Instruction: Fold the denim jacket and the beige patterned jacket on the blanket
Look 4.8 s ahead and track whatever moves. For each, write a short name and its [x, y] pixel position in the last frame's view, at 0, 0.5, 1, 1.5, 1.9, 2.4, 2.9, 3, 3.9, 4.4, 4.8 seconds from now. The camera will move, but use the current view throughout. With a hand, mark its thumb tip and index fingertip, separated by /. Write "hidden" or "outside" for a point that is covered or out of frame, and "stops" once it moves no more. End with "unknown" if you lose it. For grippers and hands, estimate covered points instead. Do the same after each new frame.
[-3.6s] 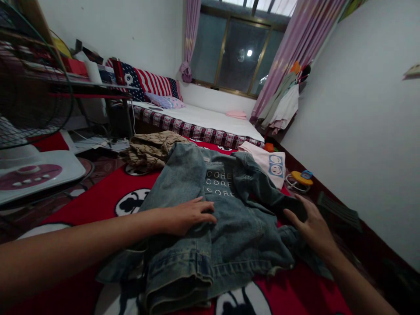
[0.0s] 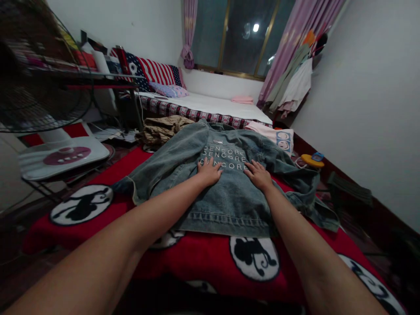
blue denim jacket: [224, 182] [215, 177] [215, 176] [214, 180] [215, 174] [209, 171] [216, 167] [218, 173] [214, 179] [218, 182] [216, 183]
left hand: [223, 171]/[222, 164] [185, 157]/[187, 151] [168, 175]/[182, 171] unknown
right hand: [244, 170]/[245, 164] [244, 170]/[245, 164] [276, 192]/[270, 184] [297, 234]/[284, 207] [290, 186]/[288, 175] [259, 176]/[266, 165] [225, 206]/[215, 198] [212, 239]/[202, 222] [289, 216]/[285, 209] [273, 202]/[273, 199] [264, 158]/[265, 153]

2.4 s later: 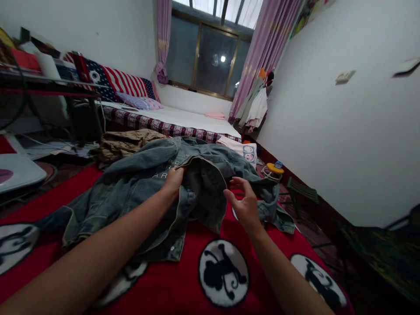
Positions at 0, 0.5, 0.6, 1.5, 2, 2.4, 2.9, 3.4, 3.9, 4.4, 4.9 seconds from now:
blue denim jacket: [177, 188] [179, 186] [183, 192] [182, 197] [186, 199] [188, 200] [189, 202] [188, 200] [191, 201] [187, 201] [187, 197]
left hand: [189, 167]/[193, 164] [238, 170]/[247, 174] [239, 204]/[245, 204] [125, 240]/[135, 221] [165, 203]/[156, 205] [200, 182]/[195, 172] [199, 183]/[195, 174] [200, 183]/[195, 173] [194, 180]/[191, 171] [193, 187]/[192, 177] [129, 179]/[125, 166]
right hand: [225, 189]/[232, 179] [188, 228]/[180, 220] [173, 272]/[164, 252] [253, 226]/[251, 219] [240, 214]/[241, 211] [232, 170]/[233, 165] [238, 169]/[241, 168] [229, 158]/[232, 149] [201, 173]/[205, 167] [199, 181]/[200, 177] [196, 177]/[192, 174]

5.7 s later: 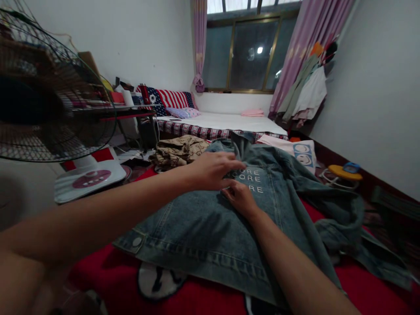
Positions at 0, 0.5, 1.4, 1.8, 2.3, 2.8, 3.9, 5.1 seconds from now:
blue denim jacket: [230, 208] [226, 207] [244, 206] [246, 206] [247, 207] [248, 204] [250, 199] [244, 188]
left hand: [233, 178]/[242, 165] [152, 218]/[156, 209] [200, 194]/[204, 182] [207, 246]/[210, 221] [222, 250]/[225, 243] [210, 172]/[213, 157] [211, 175]/[218, 166] [227, 180]/[227, 172]
right hand: [224, 190]/[220, 185] [223, 183]/[217, 165] [243, 175]/[248, 159] [213, 174]/[218, 186] [225, 177]/[224, 178] [246, 168]/[247, 167] [280, 177]/[279, 176] [217, 148]/[223, 138]

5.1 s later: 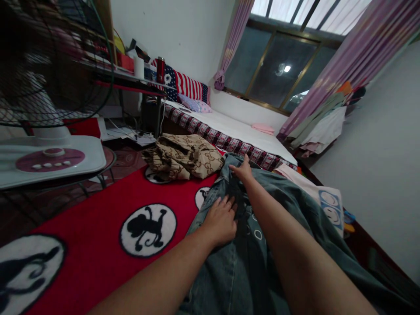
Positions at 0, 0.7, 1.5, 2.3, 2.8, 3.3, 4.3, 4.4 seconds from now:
blue denim jacket: [256, 236] [263, 250] [276, 286] [273, 283] [259, 280] [269, 306] [259, 250] [258, 247]
left hand: [238, 220]/[237, 205] [238, 220]/[237, 204] [238, 220]/[236, 203] [244, 229]/[237, 207] [240, 226]/[238, 211] [215, 186]/[218, 187] [229, 201]/[229, 195] [228, 201]/[229, 195]
right hand: [231, 166]/[240, 156] [237, 185]/[234, 174] outside [292, 310]/[285, 272] [400, 226]/[395, 222] [396, 292]/[358, 277] [242, 162]/[245, 158] [241, 161]/[246, 159]

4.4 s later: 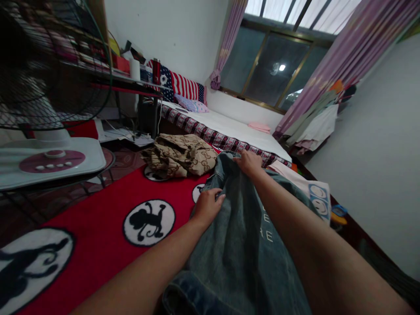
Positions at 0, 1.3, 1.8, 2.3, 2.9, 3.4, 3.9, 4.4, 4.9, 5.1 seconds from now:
blue denim jacket: [251, 236] [255, 251] [259, 256] [255, 259] [266, 268] [260, 267] [274, 273] [292, 281] [254, 251] [255, 248]
left hand: [224, 195]/[224, 190] [214, 190]/[218, 183] [214, 191]/[217, 183] [230, 183]/[227, 195] [259, 213]/[245, 207] [226, 188]/[227, 186] [243, 181]/[243, 171] [235, 169]/[233, 174] [222, 201]/[221, 185] [218, 198]/[223, 186]
right hand: [235, 158]/[240, 156] [238, 209]/[236, 195] outside/[213, 297] [253, 203]/[253, 196] [259, 207]/[259, 200] [272, 208]/[266, 205] [251, 215]/[280, 175] [282, 300]/[253, 258] [282, 302]/[243, 260] [229, 274]/[222, 253]

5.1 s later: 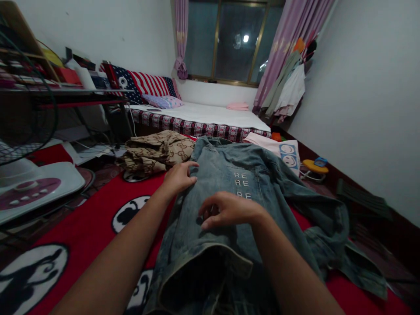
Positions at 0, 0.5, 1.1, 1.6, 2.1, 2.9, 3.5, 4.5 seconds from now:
blue denim jacket: [235, 208] [237, 209] [237, 215] [237, 211] [229, 221] [235, 216] [226, 217] [230, 212]
left hand: [195, 179]/[198, 167] [217, 192]/[218, 180] [218, 193]/[218, 180] [217, 192]/[218, 181] [220, 199]/[225, 197] [210, 184]/[210, 172] [206, 176]/[210, 173] [193, 175]/[191, 168]
right hand: [203, 229]/[200, 218] [186, 253]/[183, 251] [255, 211]/[249, 197] [353, 210]/[353, 212] [230, 210]/[219, 201] [291, 250]/[290, 225] [222, 199]/[216, 182] [278, 173]/[287, 171]

